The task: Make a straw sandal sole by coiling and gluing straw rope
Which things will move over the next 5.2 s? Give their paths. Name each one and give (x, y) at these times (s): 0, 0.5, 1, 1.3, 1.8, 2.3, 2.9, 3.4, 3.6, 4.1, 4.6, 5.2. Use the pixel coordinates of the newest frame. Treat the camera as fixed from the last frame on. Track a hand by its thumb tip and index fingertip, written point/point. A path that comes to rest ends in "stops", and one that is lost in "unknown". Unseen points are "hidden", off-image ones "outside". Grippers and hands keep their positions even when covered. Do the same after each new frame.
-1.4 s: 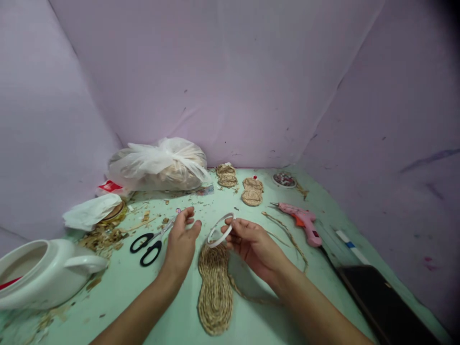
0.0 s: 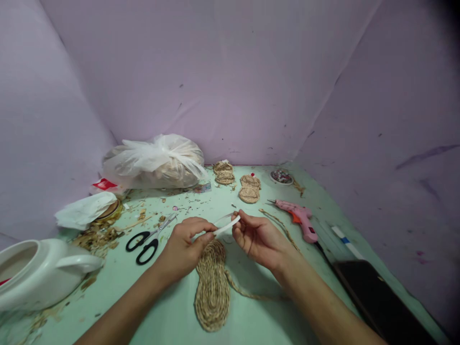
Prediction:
white tape roll: (224, 226) (210, 223) (211, 224) (212, 225) (216, 224) (223, 221) (210, 223) (216, 227) (214, 231) (214, 225) (213, 236) (212, 235)
left hand: (216, 236)/(223, 237) (211, 232)/(218, 228) (210, 227)/(215, 229) (211, 226)/(207, 236) (212, 228)/(210, 234) (216, 245)/(223, 249) (187, 214)/(185, 213) (204, 236)/(205, 247) (205, 238)/(202, 254) (202, 231)/(202, 241) (206, 238)/(210, 248) (206, 238)/(209, 250)
right hand: (236, 212)/(237, 216) (218, 243)/(208, 246) (226, 240)/(215, 245) (222, 243)/(214, 240) (224, 240)/(212, 245) (222, 231)/(218, 220) (223, 234)/(218, 233) (225, 229)/(222, 226) (223, 230)/(218, 226) (230, 221)/(225, 225) (220, 232)/(216, 238) (217, 232)/(214, 239)

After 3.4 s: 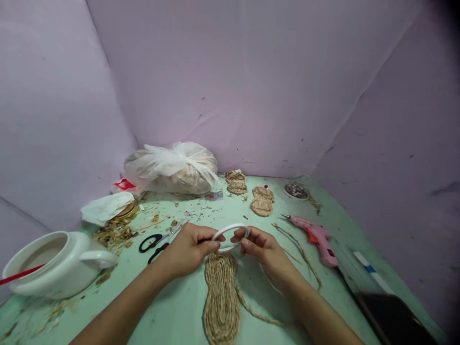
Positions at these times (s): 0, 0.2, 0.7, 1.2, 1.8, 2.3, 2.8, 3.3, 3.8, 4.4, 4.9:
white tape roll: (231, 238) (228, 242) (229, 235) (228, 247) (227, 246) (231, 239) (223, 244) (233, 239) (231, 250) (235, 236) (231, 242)
right hand: (239, 240)/(236, 237) (237, 242)/(232, 237) (246, 233)/(240, 236) (235, 244)/(231, 249) (233, 243)/(229, 250) (247, 234)/(243, 239) (237, 242)/(231, 248) (240, 245)/(234, 235) (232, 251)/(226, 249) (256, 229)/(250, 230) (242, 240)/(241, 246)

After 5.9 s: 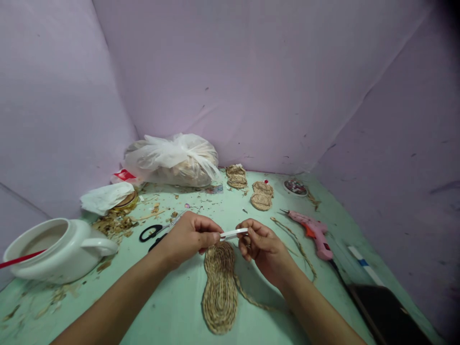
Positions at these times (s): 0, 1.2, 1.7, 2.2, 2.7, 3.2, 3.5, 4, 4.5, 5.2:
white tape roll: (232, 234) (230, 235) (234, 235) (233, 235) (232, 247) (226, 241) (225, 238) (229, 238) (229, 238) (224, 238)
left hand: (222, 239)/(225, 244) (222, 240)/(224, 246) (220, 239)/(225, 242) (216, 243)/(223, 248) (218, 249)/(220, 255) (216, 233)/(222, 240) (223, 227)/(216, 234) (235, 247)/(226, 262) (238, 256)/(229, 270) (205, 239)/(211, 247)
right hand: (247, 227)/(242, 233) (240, 233)/(237, 235) (251, 231)/(246, 237) (248, 230)/(243, 236) (229, 249)/(226, 249) (232, 239)/(230, 243) (229, 249)/(223, 246) (240, 240)/(241, 255) (235, 241)/(243, 263) (239, 258)/(226, 255)

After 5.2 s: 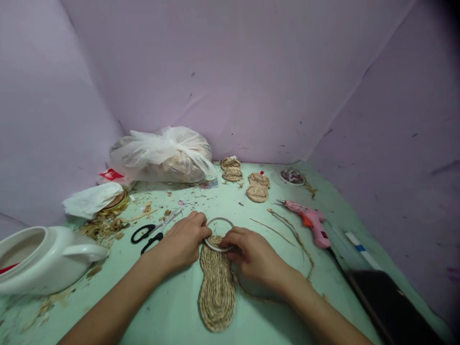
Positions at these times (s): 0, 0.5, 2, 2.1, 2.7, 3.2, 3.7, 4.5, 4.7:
white tape roll: (219, 234) (221, 222) (222, 229) (222, 229) (221, 228) (223, 229) (227, 230) (172, 212) (171, 212)
short strip of white tape: hidden hidden hidden hidden hidden hidden (231, 230) (277, 209) (271, 209)
left hand: (199, 237)/(206, 244) (220, 237)/(221, 245) (220, 235)/(226, 245) (220, 234)/(226, 243) (220, 236)/(225, 245) (219, 236)/(223, 247) (223, 235)/(223, 247) (177, 209)/(178, 213) unknown
right hand: (235, 254)/(221, 252) (231, 234)/(233, 219) (239, 226)/(240, 235) (239, 226)/(240, 234) (239, 227)/(242, 238) (238, 228)/(241, 239) (237, 229)/(240, 241) (279, 216)/(279, 200) (272, 215)/(272, 200)

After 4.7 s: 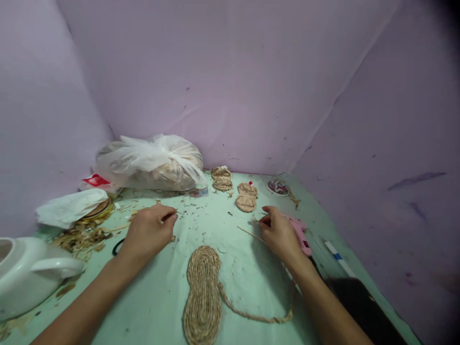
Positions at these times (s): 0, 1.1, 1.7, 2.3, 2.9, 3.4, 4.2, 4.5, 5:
twisted straw rope: (290, 314) (265, 324) (264, 330) (268, 325) outside outside outside outside (224, 242)
short strip of white tape: (258, 219) (215, 239) (221, 240) (231, 237) (226, 241) (223, 245) hidden hidden hidden
right hand: (259, 225)/(259, 210) (213, 260)/(216, 239) (214, 260)/(225, 237) (217, 256)/(232, 234) (214, 252)/(230, 233) (221, 246)/(240, 230) (219, 246)/(245, 242) (222, 246)/(248, 245) (233, 241)/(257, 249)

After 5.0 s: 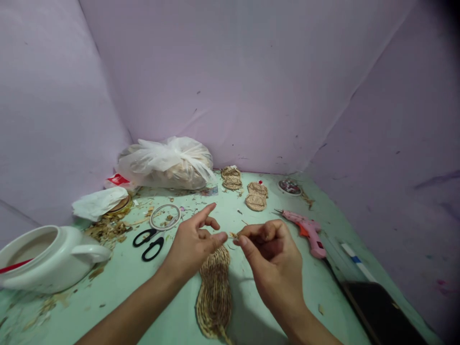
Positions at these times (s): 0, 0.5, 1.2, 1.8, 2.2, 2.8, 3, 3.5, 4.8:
twisted straw rope: (234, 238) (229, 340) (252, 258) (238, 342) outside outside outside outside outside
left hand: (225, 232)/(222, 224) (227, 243)/(223, 255) (221, 245)/(226, 261) (222, 238)/(227, 252) (224, 244)/(225, 255) (224, 245)/(226, 251) (227, 245)/(227, 250) (226, 244)/(223, 249) (225, 235)/(217, 249)
right hand: (243, 235)/(266, 243) (234, 265)/(227, 274) (234, 249)/(247, 248) (237, 248)/(228, 247) (234, 251)/(227, 252) (237, 245)/(231, 250) (241, 248)/(234, 254) (234, 252)/(227, 251) (235, 247)/(229, 252)

